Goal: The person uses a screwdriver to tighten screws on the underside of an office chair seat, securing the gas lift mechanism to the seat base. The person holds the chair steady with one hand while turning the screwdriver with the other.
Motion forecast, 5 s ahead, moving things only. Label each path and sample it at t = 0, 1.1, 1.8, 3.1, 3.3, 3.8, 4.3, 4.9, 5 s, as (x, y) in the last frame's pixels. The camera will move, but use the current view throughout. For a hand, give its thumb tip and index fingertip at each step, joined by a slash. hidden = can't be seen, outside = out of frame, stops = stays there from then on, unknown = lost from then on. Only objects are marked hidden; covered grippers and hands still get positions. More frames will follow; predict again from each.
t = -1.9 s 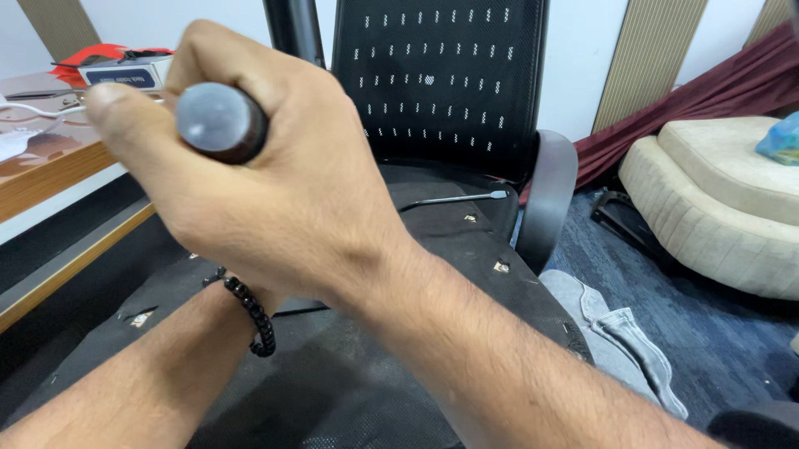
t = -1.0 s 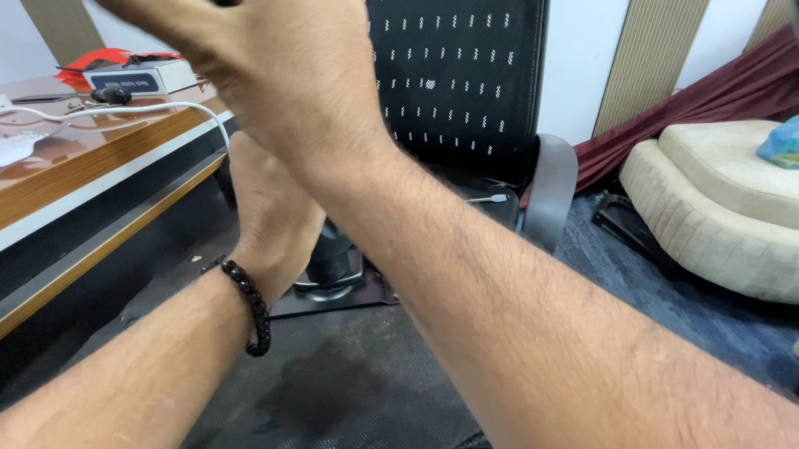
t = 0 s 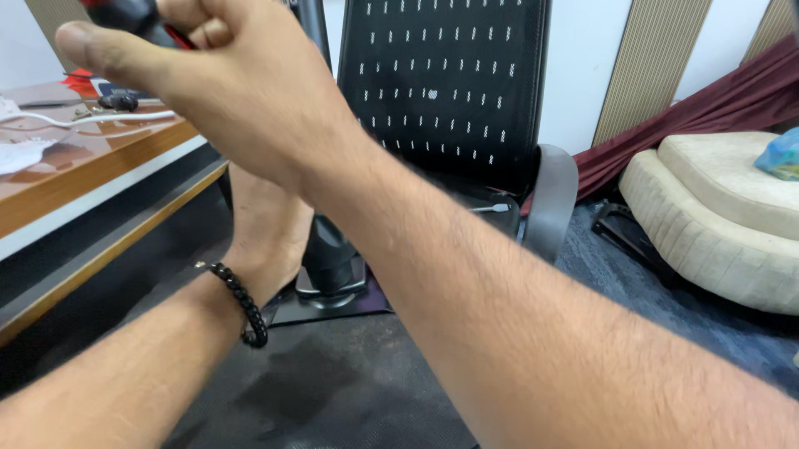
red and black screwdriver: (156, 27) (276, 64) (312, 1) (308, 93) (306, 84) outside (262, 102) (278, 21) (293, 100)
left hand: (323, 142)/(313, 140) (311, 141)/(327, 152) (318, 151)/(332, 162) (326, 139)/(332, 182) (317, 139)/(325, 168) (311, 145)/(331, 171) (315, 146)/(336, 182) (317, 157)/(324, 179) (320, 153)/(328, 182)
right hand: (79, 35)/(129, 50) outside/(262, 46) outside/(278, 5) outside outside/(281, 18) (164, 12)/(223, 18) outside/(189, 26) outside/(260, 1) (230, 9)/(292, 15)

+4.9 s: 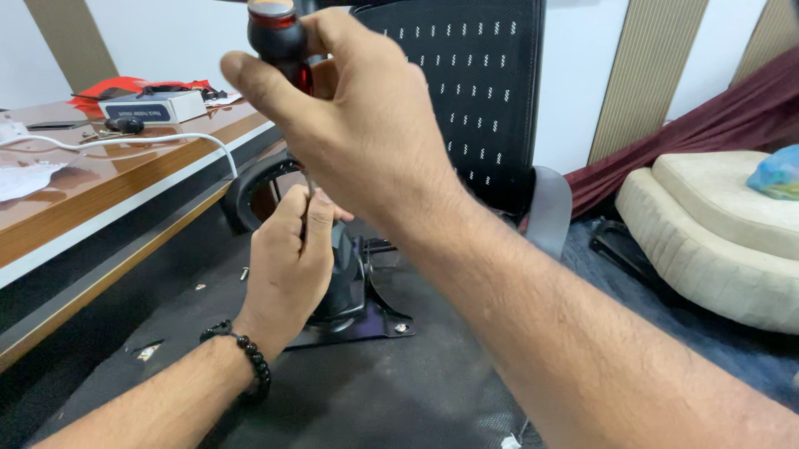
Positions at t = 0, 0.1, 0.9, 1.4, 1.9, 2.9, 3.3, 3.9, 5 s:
red and black screwdriver: (297, 77) (308, 145) (296, 88) (308, 160) (307, 147) (284, 61) (299, 49) (317, 86) (279, 85)
left hand: (329, 196)/(334, 215) (332, 192)/(338, 218) (344, 200)/(338, 218) (353, 204)/(335, 220) (340, 197)/(338, 221) (360, 173)/(355, 192) (363, 185)/(355, 194) (363, 199)/(352, 206) (360, 203)/(344, 185)
right hand: (240, 65)/(283, 63) (256, 72)/(310, 72) (236, 102)/(286, 96) (215, 84)/(268, 113) (233, 48)/(278, 92) (245, 53)/(289, 59) (276, 57)/(273, 92) (247, 68)/(270, 117) (250, 96)/(263, 110)

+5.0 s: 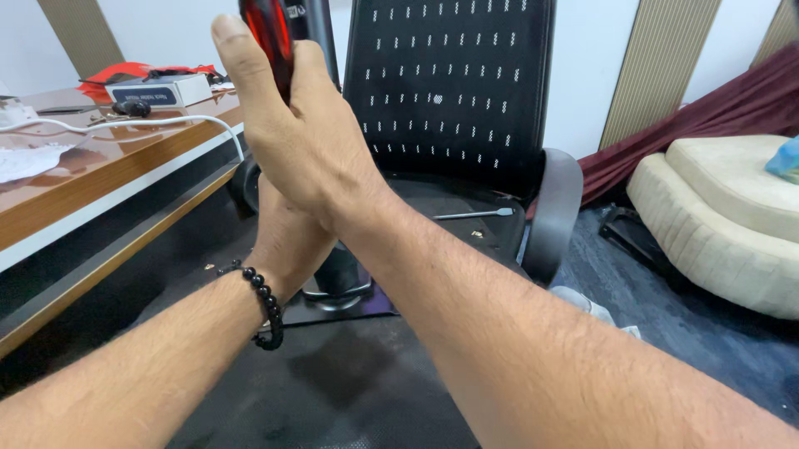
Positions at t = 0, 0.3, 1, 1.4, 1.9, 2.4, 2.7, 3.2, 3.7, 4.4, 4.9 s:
red and black screwdriver: (273, 52) (265, 72) (284, 68) (277, 76) (270, 86) (299, 59) (299, 110) (293, 58) (362, 58) (286, 109) (211, 19)
left hand: (359, 179)/(343, 160) (359, 181)/(344, 164) (362, 166)/(357, 177) (360, 161)/(354, 171) (357, 147)/(350, 177) (363, 142)/(338, 160) (364, 140)/(338, 163) (345, 146)/(327, 155) (349, 170)/(341, 198) (335, 159)/(342, 194) (315, 157)/(336, 209)
right hand: (242, 59)/(258, 80) (228, 71)/(263, 81) (242, 94)/(273, 96) (257, 100)/(282, 83) (268, 78)/(268, 68) (276, 72)/(299, 72) (268, 74)/(280, 82) (237, 78)/(270, 107) (313, 29)/(315, 118) (278, 17)/outside (199, 30)/(203, 59)

